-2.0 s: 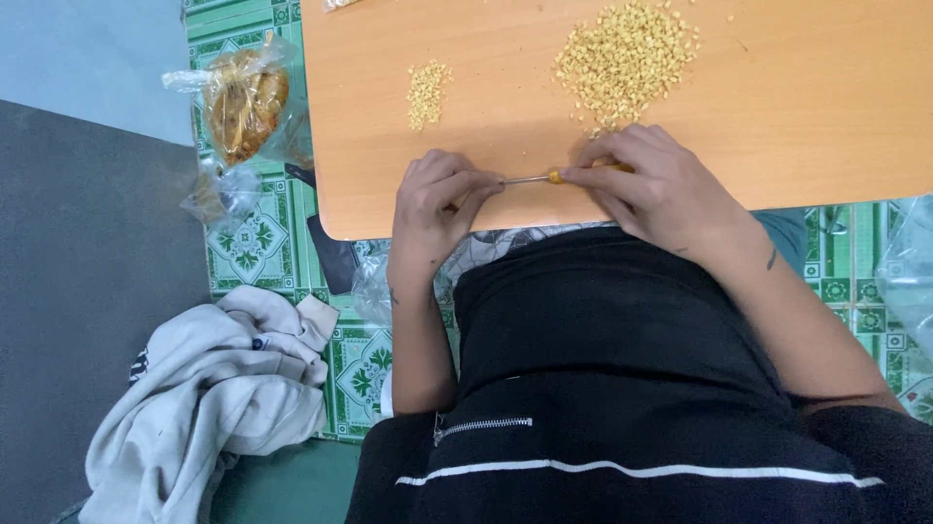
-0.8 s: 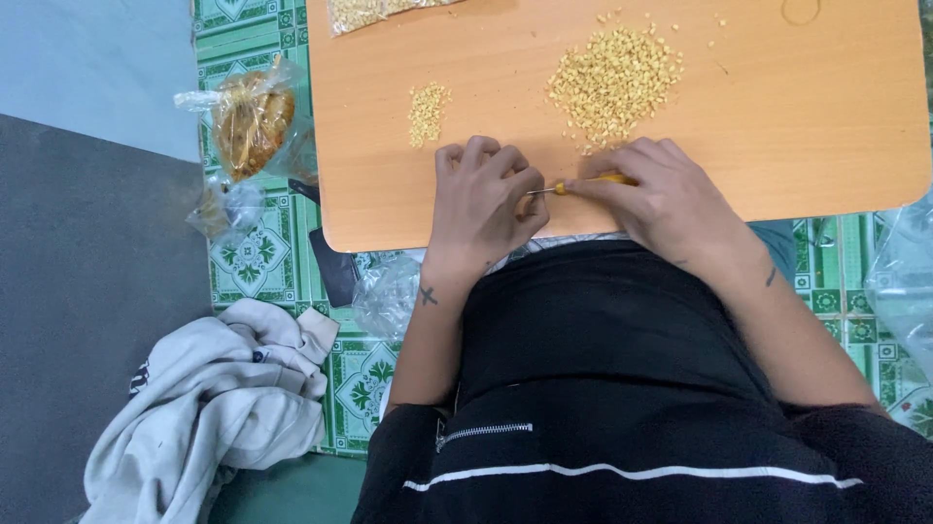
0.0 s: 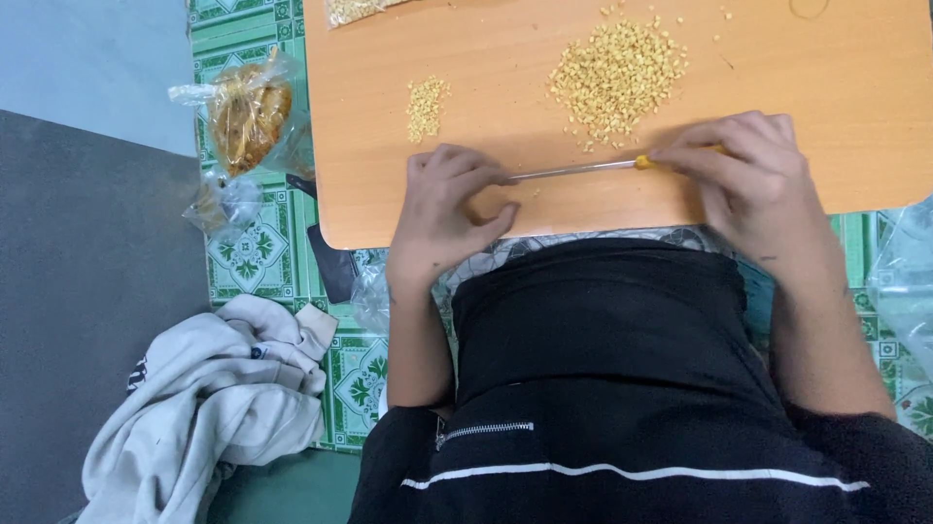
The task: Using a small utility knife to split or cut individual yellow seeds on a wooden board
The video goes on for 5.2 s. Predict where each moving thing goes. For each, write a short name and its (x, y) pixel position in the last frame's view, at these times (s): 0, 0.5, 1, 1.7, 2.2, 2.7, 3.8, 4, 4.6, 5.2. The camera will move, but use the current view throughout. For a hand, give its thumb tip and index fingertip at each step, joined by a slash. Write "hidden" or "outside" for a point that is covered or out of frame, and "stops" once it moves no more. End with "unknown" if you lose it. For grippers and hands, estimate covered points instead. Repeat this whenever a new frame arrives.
yellow-handled utility knife: (630, 164) (541, 188) (539, 188) (539, 188) (540, 188) (540, 188) (554, 189) (576, 188) (782, 135) (824, 75)
left hand: (516, 215)/(512, 184) (471, 206)/(471, 194) (473, 200)/(472, 185) (473, 199)/(472, 189) (472, 198)/(473, 188) (502, 198)/(489, 176) (543, 197)/(537, 193) (543, 197)/(537, 195) (536, 199)/(534, 194) (481, 167)/(498, 135)
right hand: (686, 159)/(656, 154) (594, 197)/(567, 183) (589, 200)/(562, 182) (587, 202)/(562, 182) (586, 202)/(562, 182) (588, 203)/(560, 179) (609, 206)/(573, 182) (633, 204)/(601, 178) (838, 143)/(825, 132) (855, 100)/(859, 76)

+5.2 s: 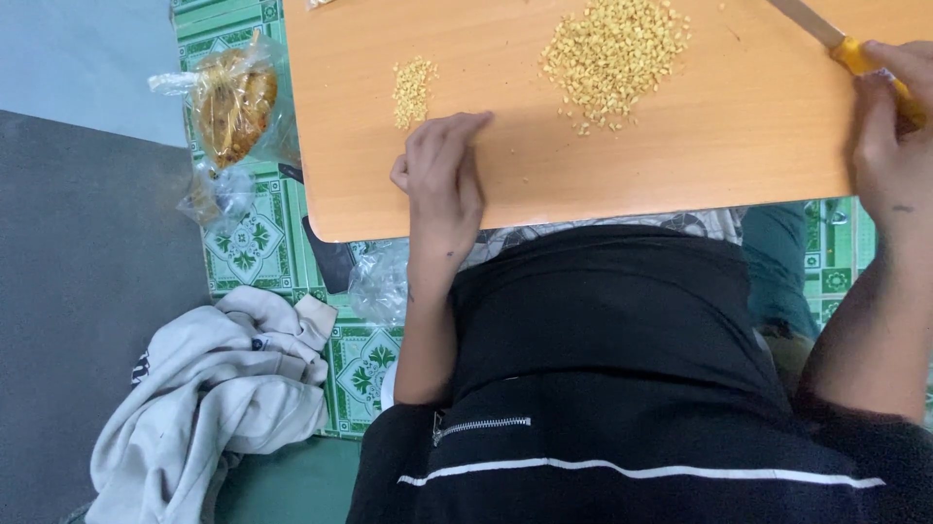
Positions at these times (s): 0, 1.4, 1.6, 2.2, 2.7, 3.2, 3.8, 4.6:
yellow-handled utility knife: (841, 47) (865, 30) (852, 31) (838, 45) stops
left hand: (475, 154)/(491, 120) (375, 127)/(363, 75) (358, 108)/(337, 93) (408, 104)/(401, 120) (350, 144)/(358, 129) (365, 143)/(477, 41) (437, 216)/(469, 80) (379, 278)/(384, 269)
right hand: (874, 73)/(879, 46) (901, 73)/(906, 29) (899, 74)/(894, 36) (879, 71)/(883, 50) (920, 142)/(909, 109) (506, 295)/(496, 183) (484, 210)/(493, 90) (737, 261)/(734, 262)

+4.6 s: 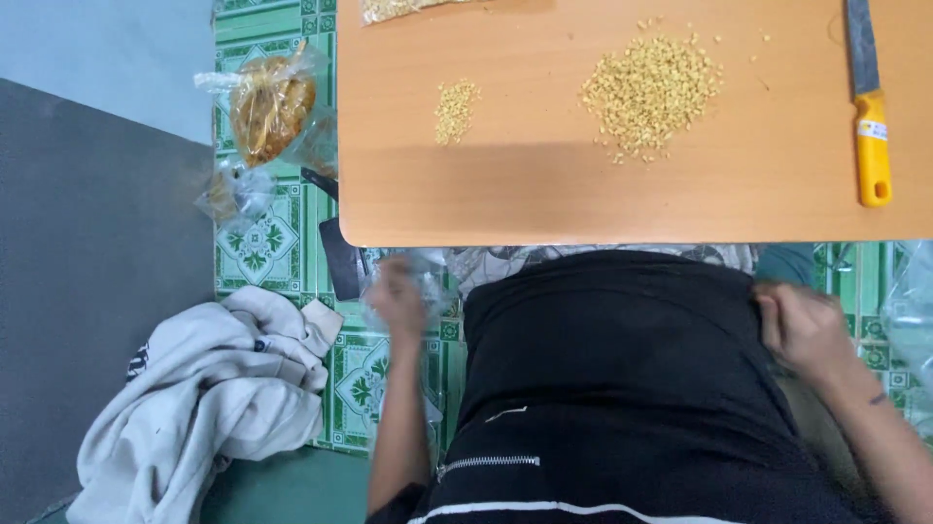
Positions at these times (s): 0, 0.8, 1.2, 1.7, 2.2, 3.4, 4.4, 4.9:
small wooden table: (641, 84) (641, 84) (641, 84) (641, 84) (641, 84) (641, 92) (650, 95) (653, 63)
left hand: (399, 272)/(406, 263) (479, 281)/(474, 260) (496, 274)/(483, 253) (505, 279)/(504, 268) (452, 261)/(457, 253) (202, 224)/(257, 252) (316, 195)/(285, 184) (385, 137)/(371, 94)
right hand: (761, 297)/(758, 298) (767, 275)/(773, 261) (765, 291)/(786, 259) (757, 273)/(800, 254) (800, 279)/(803, 261) (931, 118)/outside outside outside

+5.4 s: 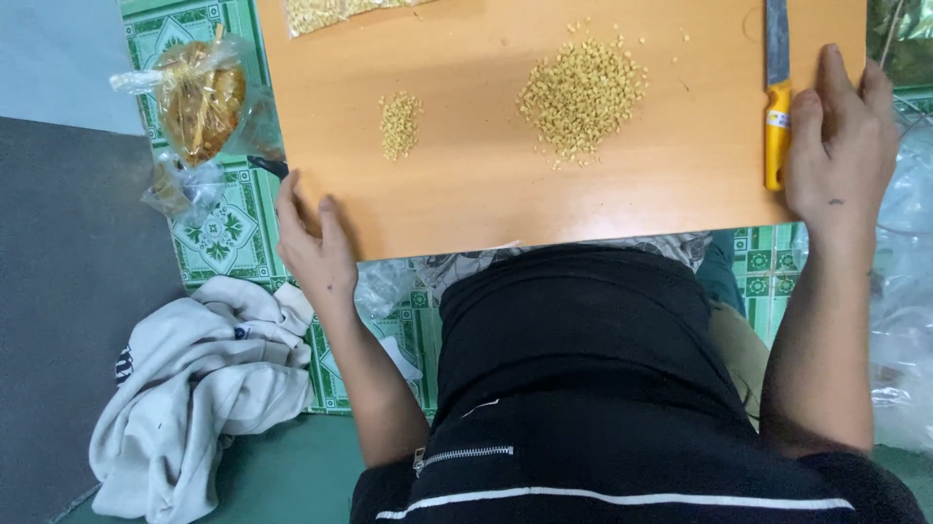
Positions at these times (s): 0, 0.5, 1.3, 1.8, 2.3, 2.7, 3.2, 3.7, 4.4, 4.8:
yellow-handled utility knife: (777, 83) (787, 84) (813, 94) (748, 126) (545, 194) (537, 193) (527, 191) stops
small wooden table: (566, 87) (586, 84) stops
left hand: (327, 204)/(294, 175) (526, 161)/(527, 145) (519, 195)/(518, 183) (494, 190)/(497, 158) (481, 174)/(491, 157) (474, 169)/(489, 166) (461, 165)/(479, 164) stops
right hand: (811, 98)/(836, 55) (781, 120)/(810, 106) (816, 127)/(857, 105) (752, 162)/(768, 119) (567, 206)/(553, 183) (565, 212)/(544, 191) (558, 211)/(534, 188) stops

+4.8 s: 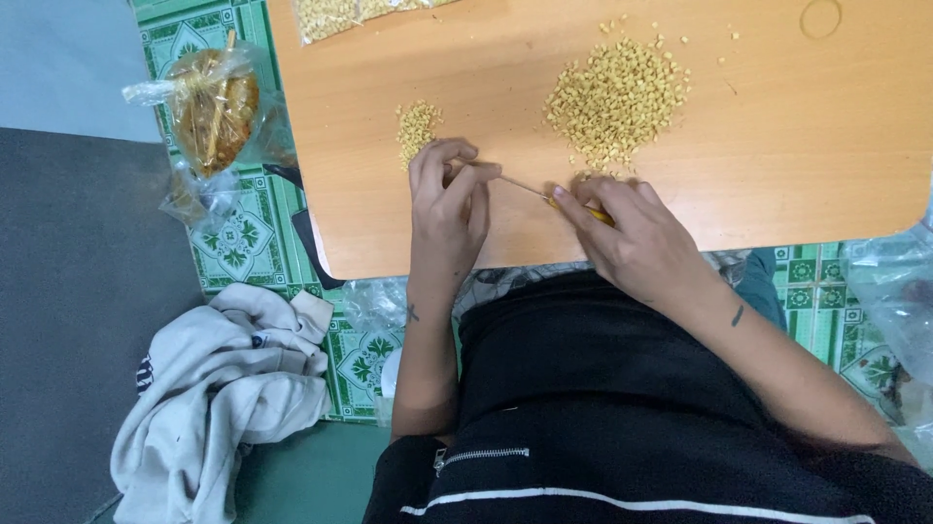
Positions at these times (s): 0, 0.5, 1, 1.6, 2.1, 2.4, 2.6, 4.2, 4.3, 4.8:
yellow-handled utility knife: (545, 196) (557, 189) (586, 177) (565, 184) (566, 205) (643, 224) (756, 159) outside outside (592, 37)
left hand: (479, 175)/(497, 176) (480, 169)/(462, 129) (558, 196)/(561, 169) (557, 197)/(559, 183) (543, 193)/(547, 184) (498, 179)/(502, 171) (449, 161)/(451, 153) outside outside (567, 18)/outside
right hand: (576, 213)/(550, 189) (582, 211)/(568, 184) (609, 206)/(595, 163) (587, 214)/(575, 174) (595, 228)/(577, 193) (674, 243)/(666, 211) (774, 196)/(779, 148) outside outside (606, 26)/outside

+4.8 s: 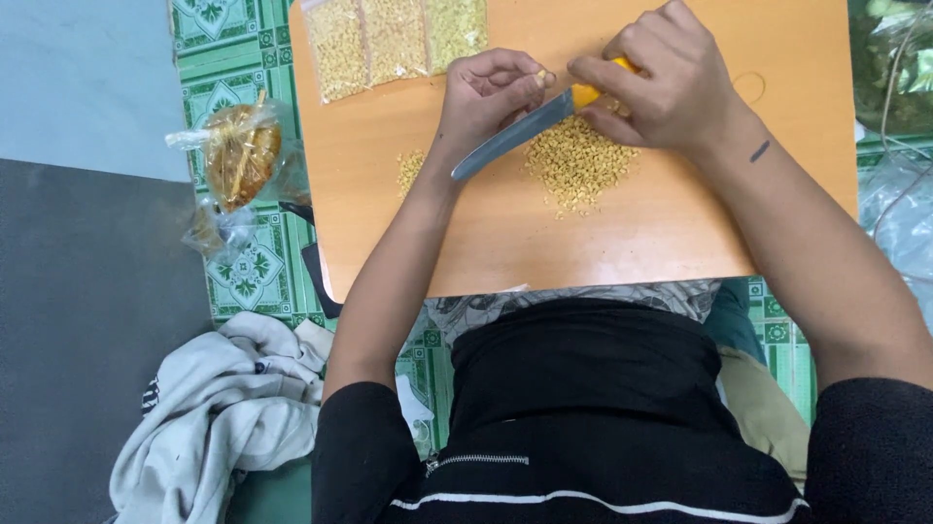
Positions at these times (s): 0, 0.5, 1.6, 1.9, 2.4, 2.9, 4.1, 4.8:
yellow-handled utility knife: (564, 102) (557, 87) (558, 94) (558, 96) (556, 96) (556, 95) (558, 95) (574, 83)
single yellow seed: (542, 77) (539, 75) (546, 85) (547, 87) (546, 84) (545, 83) (539, 90) (532, 94)
left hand: (541, 88)/(540, 70) (534, 84)/(539, 70) (540, 92)/(542, 82) (540, 94)/(544, 84) (542, 89)/(549, 87) (543, 88)/(550, 88) (539, 92)/(545, 97) (532, 95)/(541, 100)

